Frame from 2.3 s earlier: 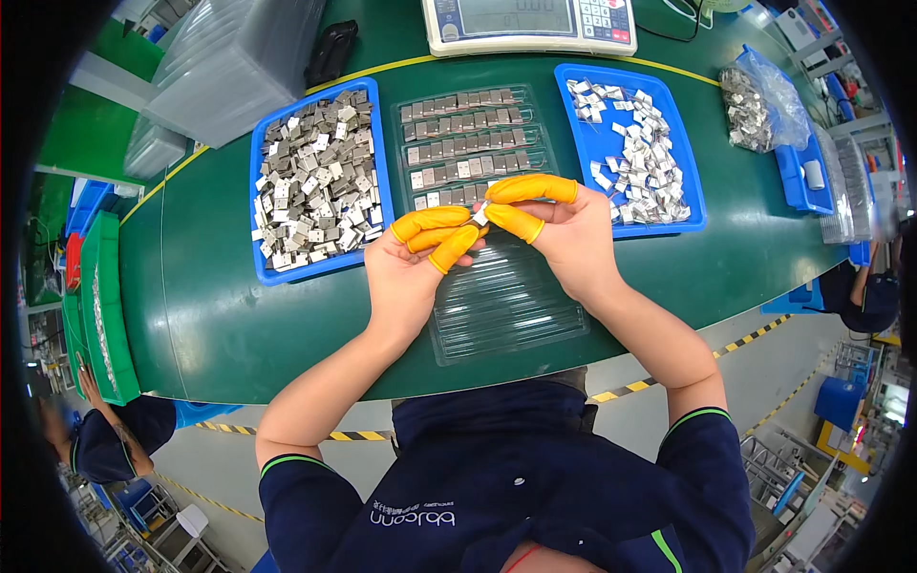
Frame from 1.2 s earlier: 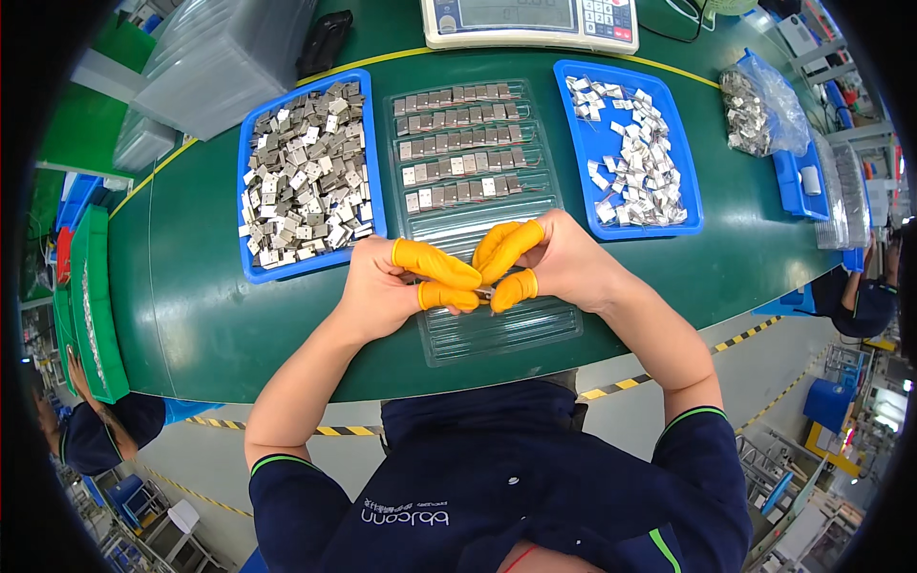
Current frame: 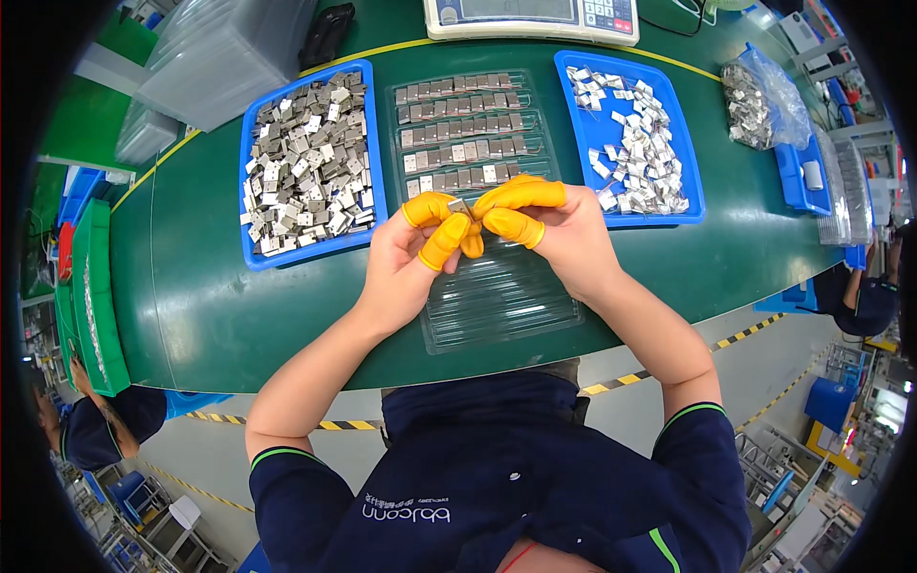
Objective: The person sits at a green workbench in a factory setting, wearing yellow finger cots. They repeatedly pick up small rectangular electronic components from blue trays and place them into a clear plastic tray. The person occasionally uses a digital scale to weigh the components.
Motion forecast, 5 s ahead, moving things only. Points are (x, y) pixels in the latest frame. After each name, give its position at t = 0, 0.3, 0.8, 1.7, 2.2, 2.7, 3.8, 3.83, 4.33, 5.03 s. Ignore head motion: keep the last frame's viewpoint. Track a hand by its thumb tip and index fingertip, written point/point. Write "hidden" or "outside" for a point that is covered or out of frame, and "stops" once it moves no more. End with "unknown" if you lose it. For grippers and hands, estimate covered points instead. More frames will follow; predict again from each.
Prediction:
metal connector shell: (460, 208) (480, 240) (449, 202) (527, 173) (520, 164) stops
left hand: (461, 228)/(468, 218) (470, 260)/(477, 246) (457, 223)/(458, 222) (448, 222)/(465, 226) (456, 225)/(470, 225) (213, 553)/(416, 243) (275, 185)/(260, 171) (268, 188)/(254, 176) (288, 165)/(274, 162) (397, 207)/(392, 180)
right hand: (493, 223)/(480, 199) (505, 266)/(486, 256) (501, 223)/(500, 181) (570, 187)/(564, 174) (566, 178)/(561, 166) (601, 131)/(603, 117) (591, 134)/(595, 120) (586, 131)/(591, 118) (621, 130)/(625, 113) (539, 137)/(546, 107)

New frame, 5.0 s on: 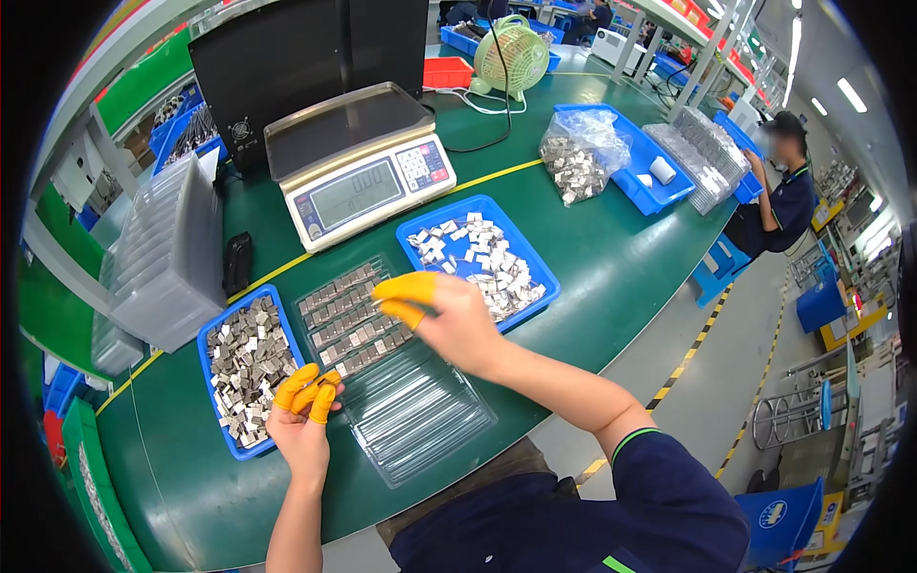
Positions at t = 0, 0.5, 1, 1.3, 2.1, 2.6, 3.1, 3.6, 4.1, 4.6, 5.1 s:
metal connector shell: (321, 380) (347, 398) (360, 382) (362, 384) (380, 398) (345, 384) stops
white plastic insert: (377, 302) (363, 345) (361, 372) (364, 372) hidden hidden hidden hidden hidden hidden hidden
metal connector shell: hidden hidden hidden hidden hidden hidden hidden hidden hidden (250, 346) (272, 358)
left hand: (326, 391)/(316, 373) (344, 406)/(335, 389) (350, 398)/(341, 382) (351, 398)/(344, 380) (367, 415)/(363, 395) (429, 488)/(424, 466) (399, 467)/(396, 447) (291, 423)/(279, 411) (282, 415)/(275, 399) (254, 364)/(245, 345) (268, 373)/(269, 355)
right hand: (392, 311)/(386, 289) (373, 352)/(370, 336) (374, 376)/(368, 355) (377, 379)/(369, 359) (383, 404)/(376, 391) (374, 393)/(361, 388) (375, 352)/(357, 299) (635, 392)/(628, 343) (468, 236)/(460, 221) (462, 246)/(465, 234) (427, 245)/(416, 228)

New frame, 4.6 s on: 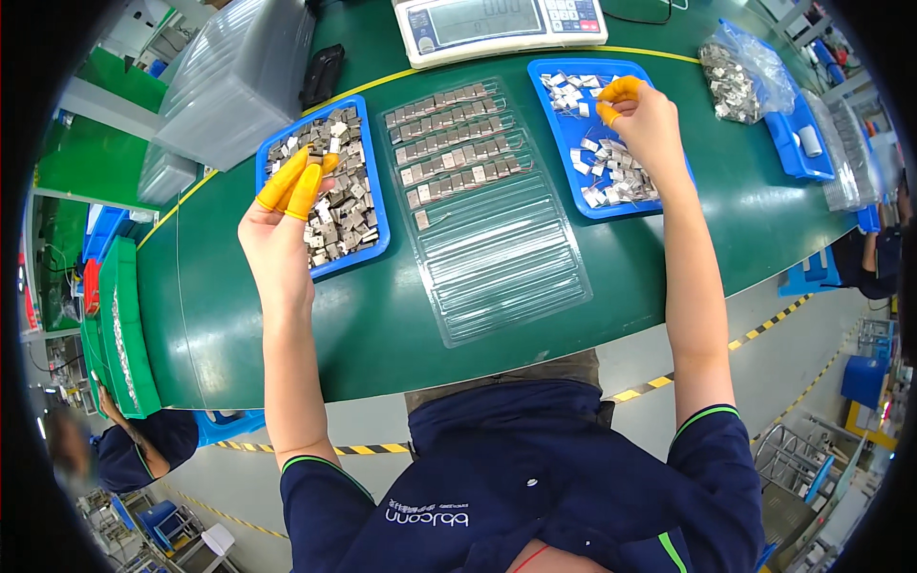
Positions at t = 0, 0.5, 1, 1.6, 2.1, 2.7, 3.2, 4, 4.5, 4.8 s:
metal connector shell: (315, 159) (339, 175) (411, 203) (432, 213) (441, 223) (441, 189) (433, 215) stops
white plastic insert: hidden (567, 67) (463, 188) (446, 206) (449, 220) hidden hidden hidden hidden hidden
metal connector shell: hidden hidden hidden hidden hidden hidden hidden (356, 192) (379, 185) (413, 205)
white plastic insert: hidden hidden hidden hidden hidden hidden hidden (612, 112) (566, 96) (426, 200)
left hand: (313, 178)/(309, 156) (329, 190)/(337, 170) (399, 224)/(402, 198) (418, 228)/(418, 208) (428, 234)/(427, 217) (362, 195)/(375, 167) (335, 190)/(338, 170) (348, 208)/(342, 190) (369, 199)/(365, 177) (403, 223)/(399, 198)
right hand: (601, 107)/(607, 96) (576, 81)/(564, 59) (470, 196)/(458, 184) (461, 217)/(442, 193) (459, 231)/(447, 196) (463, 198)/(461, 183) (453, 223)/(451, 209) (622, 120)/(622, 106) (579, 111)/(578, 91) (444, 210)/(441, 195)

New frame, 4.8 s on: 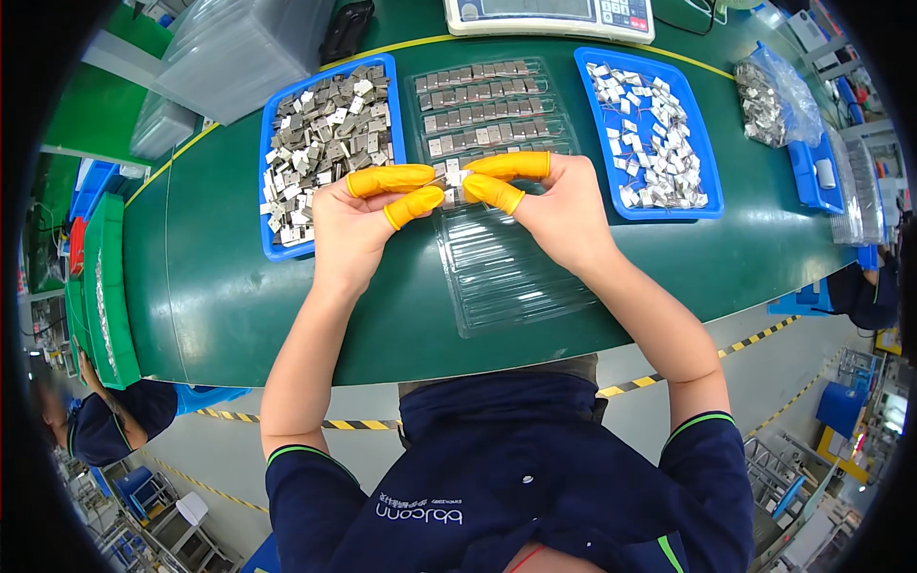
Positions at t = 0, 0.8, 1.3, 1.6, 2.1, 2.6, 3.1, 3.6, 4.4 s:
metal connector shell: (438, 180) (462, 197) (471, 192) stops
metal connector shell: hidden hidden hidden hidden hidden (364, 144) (446, 181) (472, 192) (487, 235)
white plastic insert: hidden hidden hidden hidden hidden (655, 106) (535, 134) (480, 188) (497, 234)
left hand: (429, 200)/(425, 171) (446, 206)/(449, 184) (346, 168)/(331, 153) (352, 173)/(333, 167) (338, 167)/(319, 161) (354, 152)/(354, 135) (431, 194)/(429, 168) (451, 210)/(451, 182) (469, 236)/(470, 214)
right hand: (478, 190)/(474, 174) (479, 208)/(475, 187) (503, 185)/(492, 174) (631, 114)/(642, 92) (642, 133)/(640, 120) (659, 113)/(657, 97) (540, 147)/(534, 127) (499, 194)/(494, 172) (499, 248)/(487, 219)

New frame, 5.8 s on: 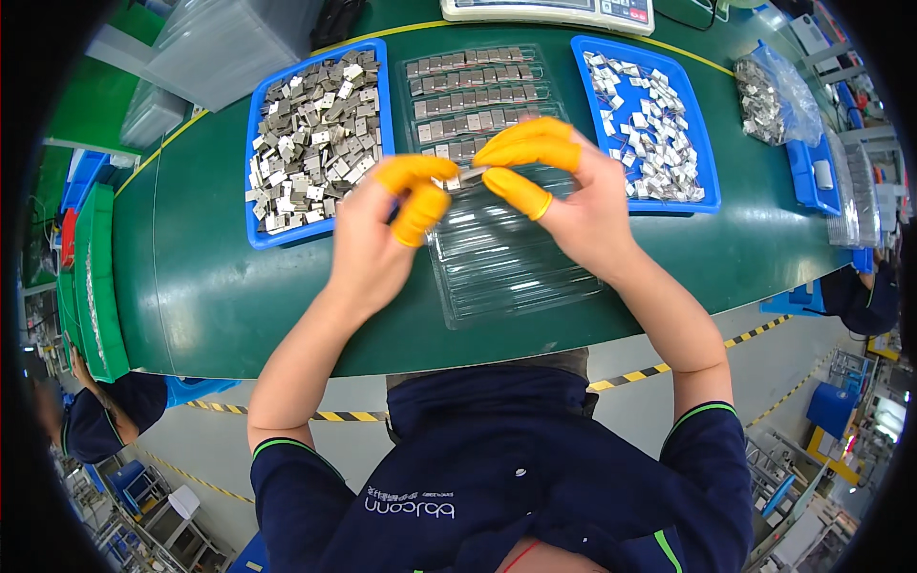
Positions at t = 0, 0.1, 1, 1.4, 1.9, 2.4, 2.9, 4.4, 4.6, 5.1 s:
metal connector shell: hidden hidden hidden hidden (392, 145) (465, 190) (471, 192) (493, 173) stops
white plastic insert: hidden hidden hidden hidden (540, 111) (477, 188) hidden hidden hidden hidden
left hand: (445, 190)/(446, 177) (386, 160)/(387, 145) (371, 172)/(358, 146) (361, 163)/(351, 148) (380, 151)/(386, 135) (450, 210)/(452, 181) (452, 210)/(453, 184) (333, 145)/(321, 129) (332, 171)/(312, 150) (348, 177)/(325, 162)
right hand: (494, 187)/(491, 162) (503, 184)/(500, 166) (634, 156)/(634, 132) (639, 125)/(646, 117) (551, 123)/(542, 101) (500, 188)/(489, 165) (491, 199)/(484, 178) (517, 181)/(517, 170) (614, 120)/(619, 102) (634, 135)/(638, 118)

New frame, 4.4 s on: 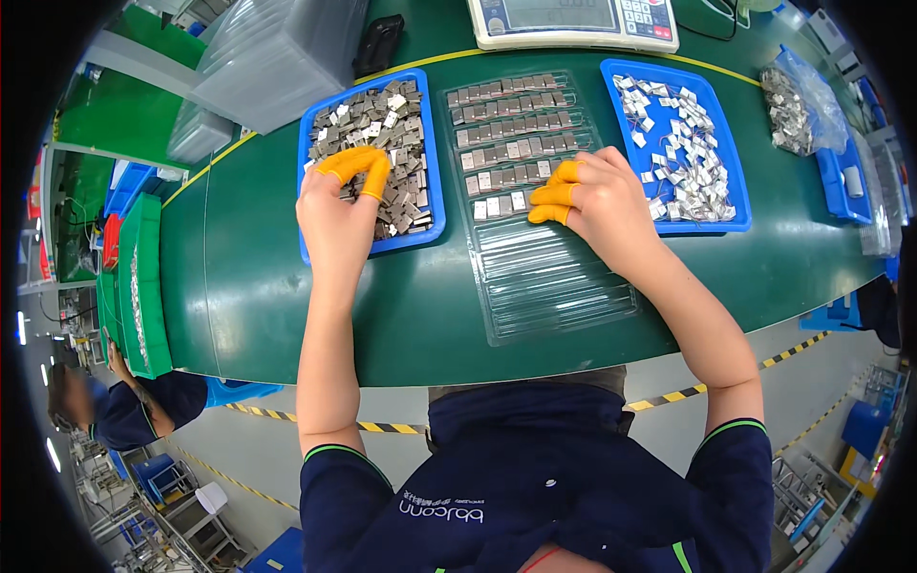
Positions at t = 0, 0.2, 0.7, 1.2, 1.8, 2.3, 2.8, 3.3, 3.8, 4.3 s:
metal connector shell: hidden hidden hidden (393, 154) (480, 192) (507, 212) (517, 228) (521, 261) (519, 233) (503, 228)
white plastic insert: hidden hidden hidden hidden (620, 124) (535, 202) (527, 224) (532, 260) hidden hidden
left hand: (381, 172)/(369, 156) (381, 195)/(361, 175) (396, 201)/(374, 186) (388, 171)/(380, 150) (475, 207)/(472, 185) (496, 231)/(498, 199) (504, 245)/(508, 223) (505, 272)/(511, 246) (494, 231)/(510, 217) (498, 238)/(515, 248)
right hand: (554, 205)/(554, 194) (644, 141)/(648, 124) (665, 155)/(668, 138) (670, 159)/(673, 144) (621, 135)/(617, 114) (549, 211)/(533, 186) (545, 234)/(539, 211) (536, 267)/(524, 255) (545, 241)/(541, 217) (542, 260)/(518, 231)

